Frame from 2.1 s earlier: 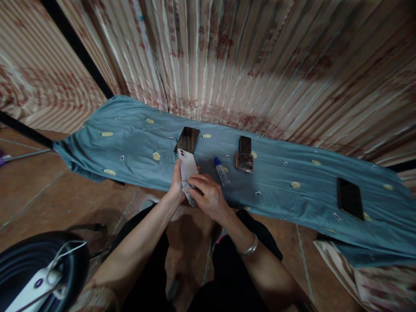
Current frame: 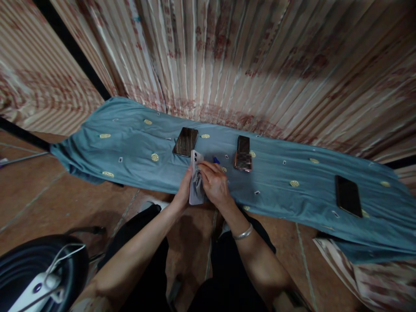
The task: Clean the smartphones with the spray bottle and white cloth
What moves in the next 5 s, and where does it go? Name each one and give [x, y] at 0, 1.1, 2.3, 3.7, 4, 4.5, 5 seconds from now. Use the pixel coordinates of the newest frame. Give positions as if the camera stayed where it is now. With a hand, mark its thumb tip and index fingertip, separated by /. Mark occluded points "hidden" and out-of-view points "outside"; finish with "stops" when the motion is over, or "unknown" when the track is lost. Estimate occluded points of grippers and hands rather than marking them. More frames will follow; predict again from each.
white smartphone: [196, 180] [201, 187] [200, 183] [193, 174] [193, 176] [193, 176] [190, 172]
white cloth: [198, 179] [209, 172] [212, 174] [207, 165] [208, 165] [207, 165] [202, 168]
left hand: [193, 166]/[201, 167] [200, 172]/[208, 177] [194, 171]/[209, 175] [183, 163]/[201, 163] [185, 164]/[202, 165] [184, 165]/[201, 164] [180, 161]/[194, 162]
right hand: [201, 170]/[193, 166] [213, 161]/[205, 155] [216, 161]/[208, 155] [209, 166]/[203, 158] [210, 165]/[204, 158] [209, 165]/[202, 158] [205, 170]/[197, 164]

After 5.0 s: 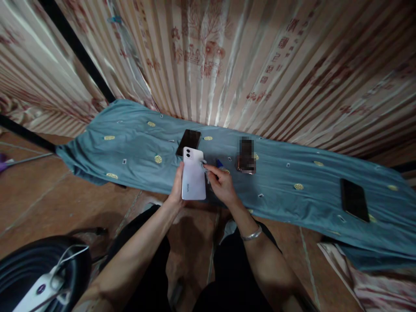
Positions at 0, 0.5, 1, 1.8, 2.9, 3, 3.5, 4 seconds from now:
white smartphone: [194, 174] [191, 172] [186, 170] [184, 168] [182, 167] [184, 169] [191, 172] [196, 179]
white cloth: [205, 170] [206, 180] [208, 192] [206, 194] [197, 186] [192, 182] [188, 173] [195, 165]
left hand: [183, 164]/[197, 164] [180, 162]/[195, 162] [176, 160]/[195, 157] [172, 159]/[189, 156] [172, 160]/[186, 155] [173, 161]/[188, 155] [183, 164]/[197, 161] [192, 168]/[200, 164]
right hand: [209, 172]/[200, 166] [207, 176]/[199, 171] [204, 184]/[195, 180] [204, 186]/[195, 185] [201, 182]/[191, 177] [199, 185]/[187, 180] [197, 186]/[184, 172] [200, 179]/[192, 164]

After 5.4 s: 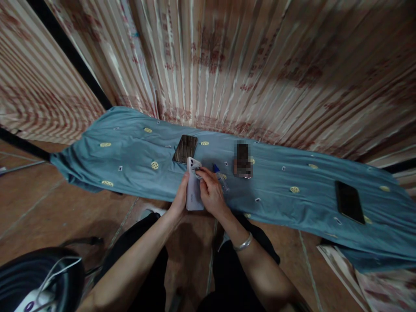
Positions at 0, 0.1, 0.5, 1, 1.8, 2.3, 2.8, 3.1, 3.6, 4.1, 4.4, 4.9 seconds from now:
white smartphone: [194, 185] [195, 184] [199, 189] [199, 192] [198, 192] [195, 189] [196, 189] [196, 190] [195, 187] stops
white cloth: [198, 172] [198, 172] [203, 168] [203, 166] [197, 167] [193, 169] [200, 166] [202, 164] [203, 164] [204, 164] [200, 164] [200, 166]
left hand: [188, 173]/[198, 170] [188, 174]/[197, 171] [193, 176]/[201, 176] [195, 179]/[203, 181] [196, 177]/[202, 178] [190, 174]/[198, 172] [190, 176]/[200, 175] [192, 176]/[201, 174] [189, 174]/[201, 173] stops
right hand: [202, 181]/[193, 172] [203, 180]/[193, 171] [207, 175]/[199, 167] [208, 172]/[200, 166] [206, 174]/[196, 170] [202, 180]/[191, 174] [205, 178]/[197, 168] [207, 177]/[198, 165] [208, 178]/[200, 164] [209, 178]/[200, 165] [207, 179]/[197, 167] [206, 180]/[196, 168]

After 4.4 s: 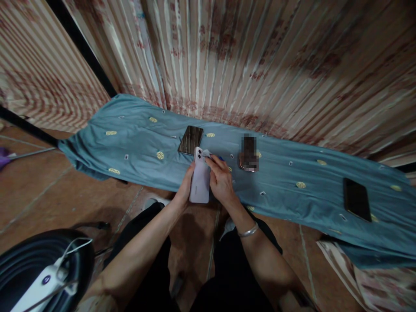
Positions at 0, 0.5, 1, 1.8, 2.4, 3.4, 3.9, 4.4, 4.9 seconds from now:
white smartphone: [200, 176] [200, 176] [196, 173] [200, 175] [198, 173] [199, 172] [198, 171] [196, 169] [194, 167]
white cloth: [206, 155] [205, 157] [203, 163] [201, 161] [198, 164] [195, 166] [192, 171] [186, 179] [188, 187]
right hand: [213, 170]/[203, 158] [212, 171]/[202, 159] [208, 174]/[199, 162] [208, 174]/[198, 162] [205, 176]/[193, 164] [203, 178]/[190, 169] [202, 181]/[187, 173] [199, 184]/[185, 182] [201, 185]/[188, 189]

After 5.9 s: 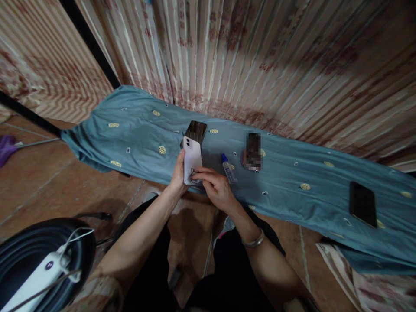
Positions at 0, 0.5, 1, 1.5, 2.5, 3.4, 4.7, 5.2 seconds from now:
white smartphone: [192, 161] [193, 163] [197, 167] [201, 171] [206, 177] [200, 169] [190, 163] [188, 161]
white cloth: [194, 176] [194, 175] [201, 162] [208, 157] [210, 148] [213, 163] [209, 189] [206, 190]
left hand: [184, 149]/[197, 154] [184, 150]/[197, 153] [191, 155]/[202, 158] [196, 159]/[205, 159] [203, 163]/[212, 165] [193, 156]/[207, 159] [180, 150]/[199, 152] [177, 148]/[193, 150]
right hand: [204, 180]/[190, 179] [205, 180]/[190, 179] [209, 174]/[196, 162] [212, 169]/[205, 155] [216, 162]/[207, 148] [215, 163]/[207, 154] [207, 180]/[199, 176] [206, 184]/[199, 183]

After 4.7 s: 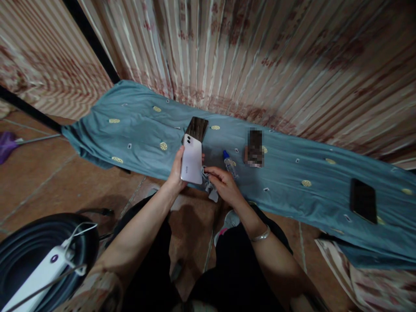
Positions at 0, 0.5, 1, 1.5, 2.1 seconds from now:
white cloth: [210, 185] [207, 186] [203, 188] [198, 190] [190, 176]
left hand: [182, 146]/[200, 148] [179, 144]/[195, 146] [176, 145]/[192, 148] [179, 146]/[196, 151] [183, 150]/[202, 151]
right hand: [208, 176]/[200, 173] [207, 180]/[200, 179] [202, 181]/[196, 178] [198, 178]/[193, 174] [199, 179]/[184, 171]

